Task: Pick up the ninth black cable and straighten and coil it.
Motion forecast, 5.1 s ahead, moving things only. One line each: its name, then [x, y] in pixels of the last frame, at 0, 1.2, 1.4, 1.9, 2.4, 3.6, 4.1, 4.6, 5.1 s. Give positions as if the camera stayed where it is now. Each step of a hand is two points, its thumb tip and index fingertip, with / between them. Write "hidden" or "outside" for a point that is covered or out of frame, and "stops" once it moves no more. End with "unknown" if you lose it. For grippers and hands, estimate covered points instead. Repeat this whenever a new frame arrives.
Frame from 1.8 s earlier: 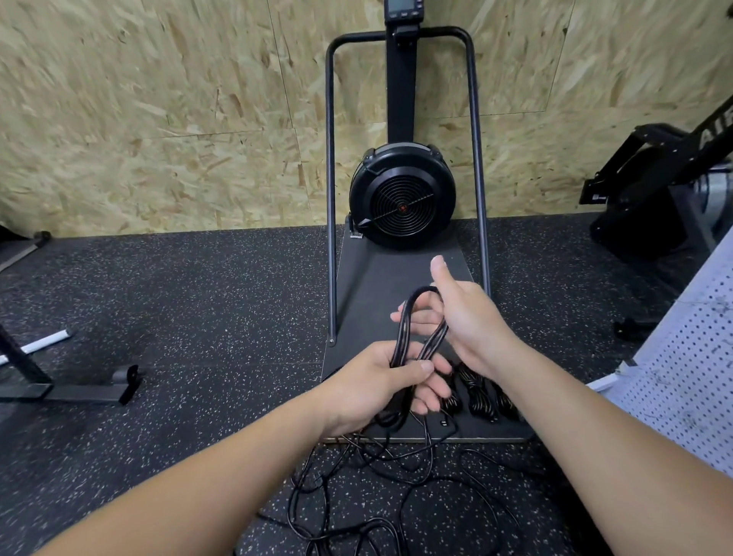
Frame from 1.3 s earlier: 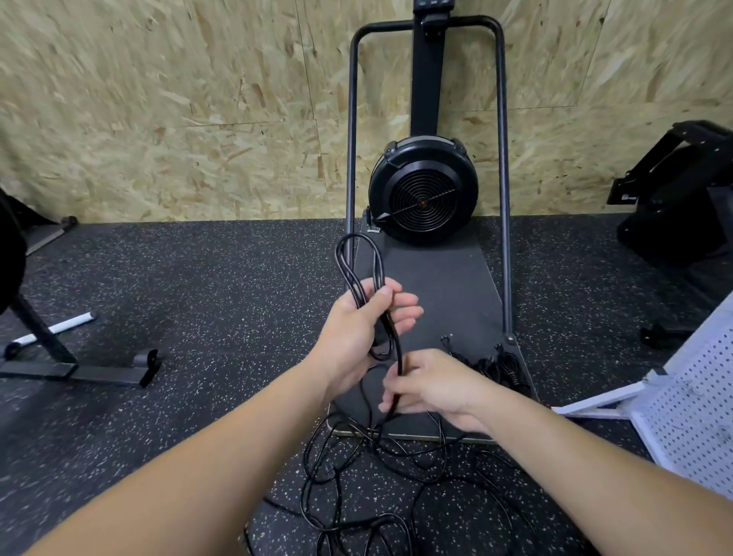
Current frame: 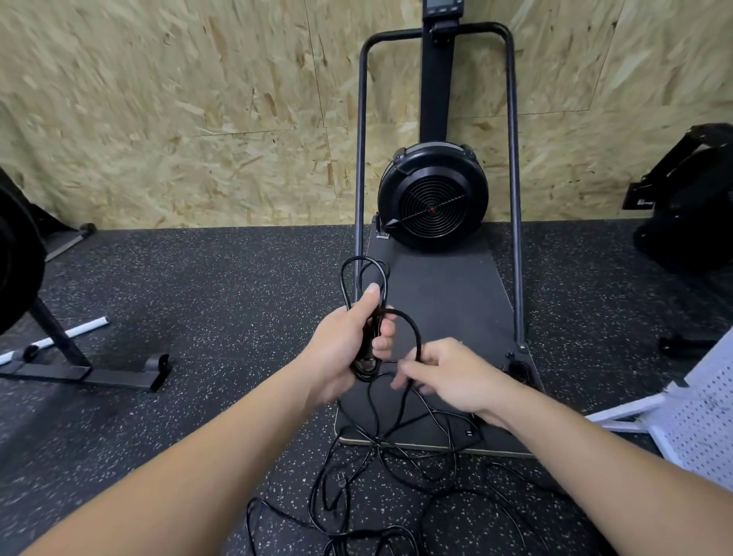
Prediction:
long black cable: [366, 321] [427, 350] [442, 346] [443, 340] [366, 285] [394, 306] [430, 333] [441, 348] [455, 345]
left hand: [382, 287]/[393, 318] [461, 370]/[450, 368] [466, 360]/[469, 369] [470, 352]/[466, 370] [387, 274]/[392, 282] [411, 287]/[417, 308] [453, 345]/[447, 369] [464, 362]/[477, 371] [486, 377]/[471, 364]
right hand: [400, 363]/[396, 380] [438, 273]/[445, 306] [460, 251]/[471, 285] [455, 251]/[440, 284] [416, 394]/[417, 387] [435, 328]/[435, 346] [450, 280]/[466, 286] [456, 273]/[436, 285] [469, 251]/[449, 279]

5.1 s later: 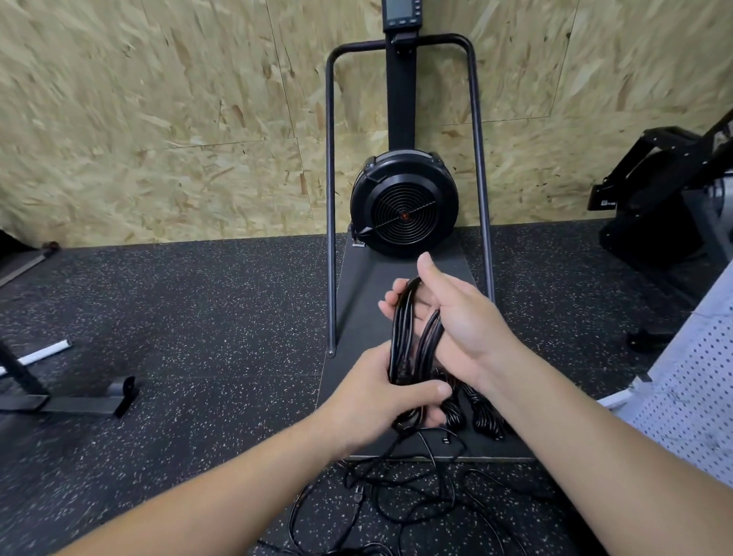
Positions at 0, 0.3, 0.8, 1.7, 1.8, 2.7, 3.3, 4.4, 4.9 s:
long black cable: [410, 355] [418, 355] [409, 353] [375, 315] [364, 305] [378, 332] [348, 308] [366, 320] [309, 290]
left hand: [442, 387]/[428, 374] [437, 375]/[444, 383] [446, 375]/[423, 356] [389, 310]/[402, 326] [377, 301]/[387, 315] [393, 312]/[399, 347] [369, 306]/[368, 322] [388, 322]/[392, 337] [335, 287]/[335, 302]
right hand: [420, 259]/[403, 288] [435, 249]/[423, 293] [418, 260]/[399, 291] [407, 341]/[388, 355] [394, 402]/[370, 389] [384, 332]/[409, 332] [407, 320]/[410, 324] [418, 312]/[414, 305] [380, 358]/[385, 366]

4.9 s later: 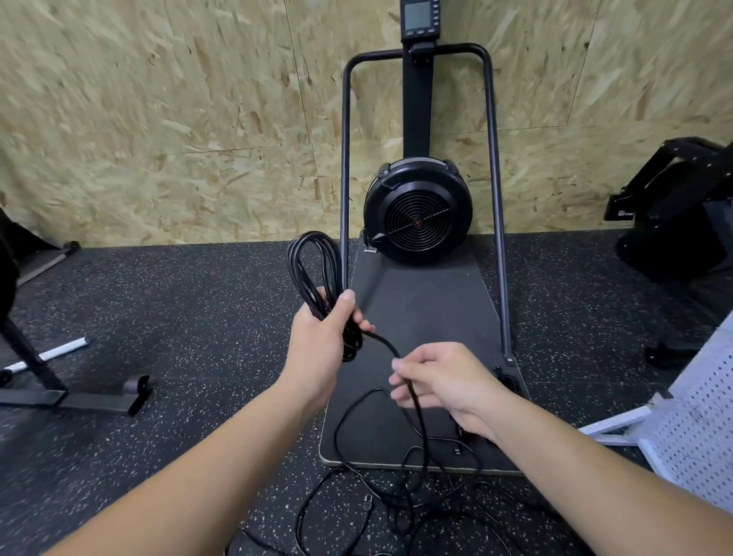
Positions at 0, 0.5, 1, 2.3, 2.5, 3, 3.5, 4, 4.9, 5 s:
long black cable: [326, 296] [325, 307] [378, 339] [406, 354] [401, 350] [411, 360] [425, 371] [428, 362] [343, 299] [332, 295]
left hand: [353, 293]/[353, 308] [346, 306]/[349, 308] [418, 360]/[406, 357] [433, 366]/[432, 383] [429, 369]/[426, 377] [425, 358]/[437, 372] [450, 404]/[469, 400] [457, 383]/[469, 391] [368, 301]/[379, 308] [360, 297]/[367, 304]
right hand: [395, 365]/[400, 374] [394, 378]/[407, 370] [401, 315]/[392, 328] [433, 299]/[435, 294] [427, 294]/[436, 282] [426, 311]/[431, 324] [433, 277]/[431, 303] [447, 265]/[444, 312] [383, 385]/[388, 396] [387, 375]/[388, 388]

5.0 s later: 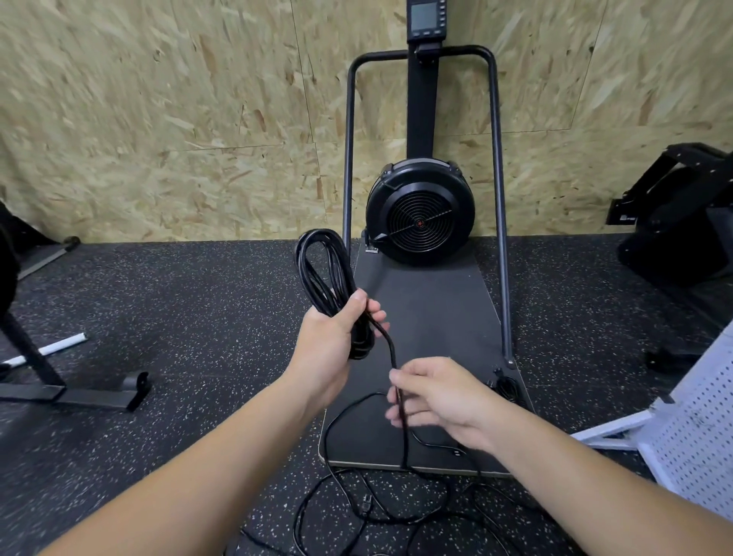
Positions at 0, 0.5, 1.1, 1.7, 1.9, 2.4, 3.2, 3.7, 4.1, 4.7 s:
long black cable: [337, 293] [371, 321] [367, 312] [407, 343] [388, 327] [321, 293] [390, 339] [366, 313] [378, 329] [409, 340]
left hand: [364, 296]/[371, 303] [395, 301]/[393, 335] [390, 304]/[392, 324] [439, 363]/[439, 367] [421, 339]/[428, 342] [355, 295]/[356, 298] [406, 311]/[413, 349] [383, 337]/[386, 325] [411, 362]/[402, 347] [441, 343]/[453, 348]
right hand: [390, 375]/[391, 388] [410, 322]/[411, 323] [431, 326]/[435, 335] [433, 295]/[467, 333] [437, 318]/[425, 331] [396, 365]/[408, 371] [404, 329]/[435, 337] [418, 370]/[427, 370] [421, 307]/[418, 336] [429, 299]/[443, 311]

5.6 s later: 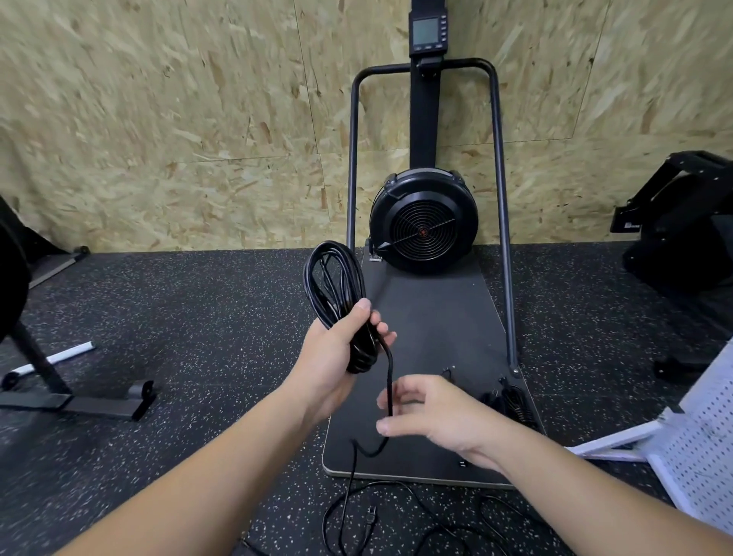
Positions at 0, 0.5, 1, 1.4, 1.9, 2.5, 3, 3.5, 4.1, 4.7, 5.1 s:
long black cable: [342, 305] [325, 307] [407, 371] [381, 344] [415, 364] [362, 320] [325, 313] [340, 320] [407, 370] [393, 349] [413, 363]
left hand: [370, 306]/[373, 309] [348, 312]/[348, 320] [439, 415]/[432, 393] [397, 371]/[405, 358] [445, 370]/[453, 375] [390, 320]/[390, 327] [354, 309]/[350, 316] [365, 324]/[362, 340] [412, 333]/[443, 382] [410, 357]/[424, 366] [433, 363]/[432, 391]
right hand: [376, 430]/[379, 409] [421, 353]/[418, 369] [420, 350]/[424, 357] [441, 328]/[438, 344] [443, 311]/[438, 339] [387, 411]/[404, 403] [395, 377]/[405, 409] [415, 372]/[435, 398] [430, 337]/[447, 352] [434, 338]/[442, 327] [446, 299]/[431, 315]

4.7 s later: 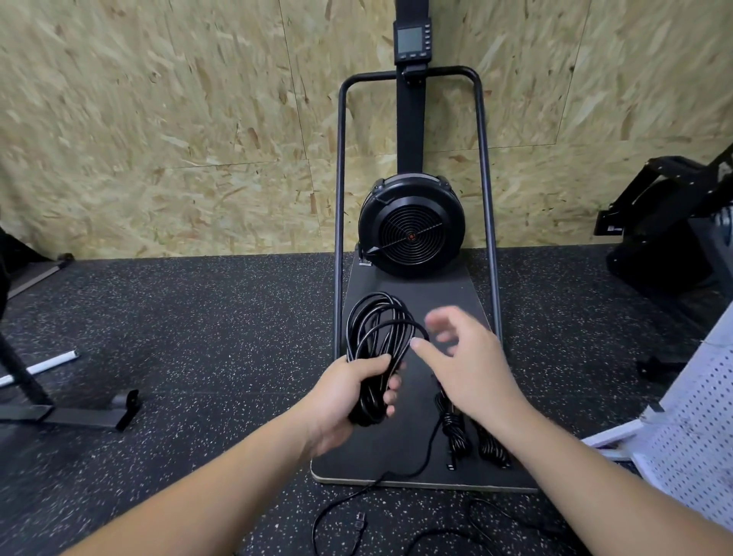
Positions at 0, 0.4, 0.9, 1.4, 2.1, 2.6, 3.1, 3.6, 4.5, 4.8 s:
long black cable: [376, 353] [394, 367] [367, 331] [327, 316] [361, 341] [358, 340] [378, 348] [388, 345] [317, 315] [352, 329]
left hand: [392, 361]/[406, 370] [414, 367]/[413, 394] [397, 342]/[394, 347] [355, 320]/[353, 322] [381, 330]/[386, 348] [376, 368]/[385, 351] [400, 355]/[403, 367] [415, 366]/[413, 361] [344, 329]/[345, 326] [378, 351]/[384, 340]
right hand: [416, 342]/[424, 330] [426, 303]/[412, 319] [427, 345]/[423, 321] [374, 399]/[378, 401] [407, 330]/[410, 333] [406, 344]/[412, 323] [416, 317]/[399, 330] [425, 309]/[430, 299] [402, 387]/[408, 391] [383, 383]/[396, 403]

